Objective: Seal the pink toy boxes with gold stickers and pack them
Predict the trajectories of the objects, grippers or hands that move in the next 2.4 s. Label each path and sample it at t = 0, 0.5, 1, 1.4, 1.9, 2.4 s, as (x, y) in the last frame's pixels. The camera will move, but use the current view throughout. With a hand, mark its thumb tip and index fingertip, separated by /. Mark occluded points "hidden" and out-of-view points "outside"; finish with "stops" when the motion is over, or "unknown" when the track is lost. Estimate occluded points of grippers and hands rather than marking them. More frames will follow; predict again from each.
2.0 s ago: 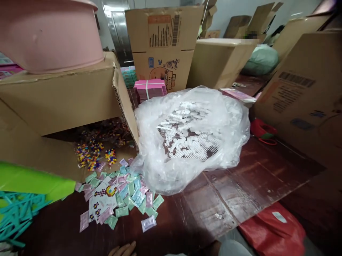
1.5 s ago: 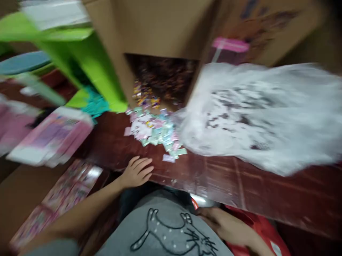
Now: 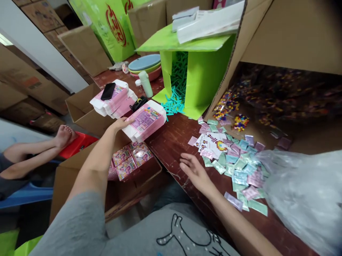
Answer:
stack of flat pink toy boxes: (145, 121) (148, 135) (144, 148) (143, 155) (139, 165) (141, 162)
thin rubber band: hidden hidden hidden (163, 149) (167, 140) (172, 129)
left hand: (136, 121)/(130, 123) (143, 137)/(142, 137) (141, 161)/(127, 147) (133, 172)/(127, 156) (131, 180)/(134, 165) (133, 184)/(133, 167)
right hand: (181, 164)/(182, 156) (152, 136)/(158, 129) (154, 143)/(155, 145) (163, 152)/(165, 154) (165, 130)/(170, 134) (172, 128)/(177, 133)

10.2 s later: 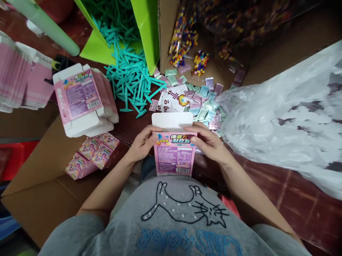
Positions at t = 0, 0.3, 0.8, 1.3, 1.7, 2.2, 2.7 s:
pink toy box: (174, 148) (173, 148) (173, 148) (154, 147) (152, 145) stops
teal plastic T-shaped tool: hidden hidden hidden hidden hidden (128, 100) (148, 102)
left hand: (159, 137)/(162, 132) (156, 130)/(158, 123) (165, 136)/(163, 125) (137, 131)/(135, 127) (145, 113)/(145, 112) (137, 98)/(136, 97) (148, 100)/(147, 101)
right hand: (187, 140)/(182, 130) (187, 133)/(184, 123) (184, 130)/(180, 129) (173, 103)/(171, 90) (176, 91)/(179, 94) (179, 98)/(180, 95) (180, 98)/(180, 98)

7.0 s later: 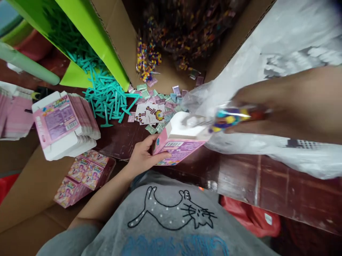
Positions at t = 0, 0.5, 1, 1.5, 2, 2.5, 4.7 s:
pink toy box: (179, 144) (166, 139) (169, 146) (163, 160) (163, 159) (167, 162) hidden
small bag of colorful beads: (229, 118) (182, 110) hidden hidden hidden hidden hidden
left hand: (171, 156)/(165, 138) (159, 148)/(154, 137) (158, 142)/(146, 123) (151, 147)/(149, 134) (159, 160)/(150, 135) (152, 150)/(151, 143) (43, 124)/(40, 126)
right hand: (215, 133)/(230, 118) (185, 113)/(183, 93) (180, 136)/(186, 110) (179, 149)/(177, 136) (168, 157)/(169, 148) (180, 156)/(177, 149) (201, 120)/(215, 100)

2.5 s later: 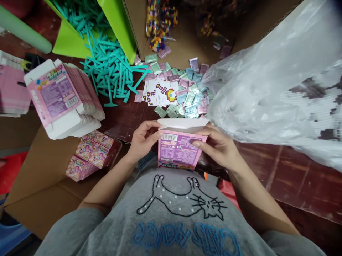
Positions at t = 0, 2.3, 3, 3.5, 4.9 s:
pink toy box: (181, 147) hidden (304, 180) stops
pink toy box: hidden (46, 105) (165, 132) (164, 132) (146, 133)
left hand: (162, 133)/(160, 125) (37, 100)/(33, 101) (163, 136)/(154, 113) (152, 124)/(152, 115) (126, 124)/(123, 117)
right hand: (194, 142)/(191, 134) (230, 98)/(256, 68) (153, 115)/(147, 101) (178, 121)/(178, 116) (160, 85)/(162, 84)

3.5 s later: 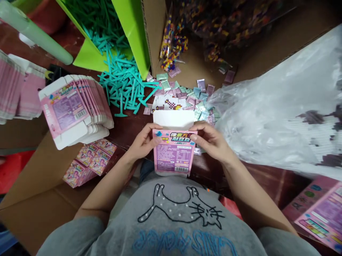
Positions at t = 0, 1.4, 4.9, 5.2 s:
pink toy box: (174, 147) (154, 146) (163, 145) (164, 146)
white pattern card with bead kit pieces: hidden (172, 109) (160, 115) (157, 121)
left hand: (163, 139)/(162, 130) (135, 136)/(133, 128) (158, 152)/(150, 135) (158, 153)/(151, 135)
right hand: (188, 138)/(187, 134) (170, 101)/(172, 100) (166, 128)/(167, 115) (168, 132)/(162, 120)

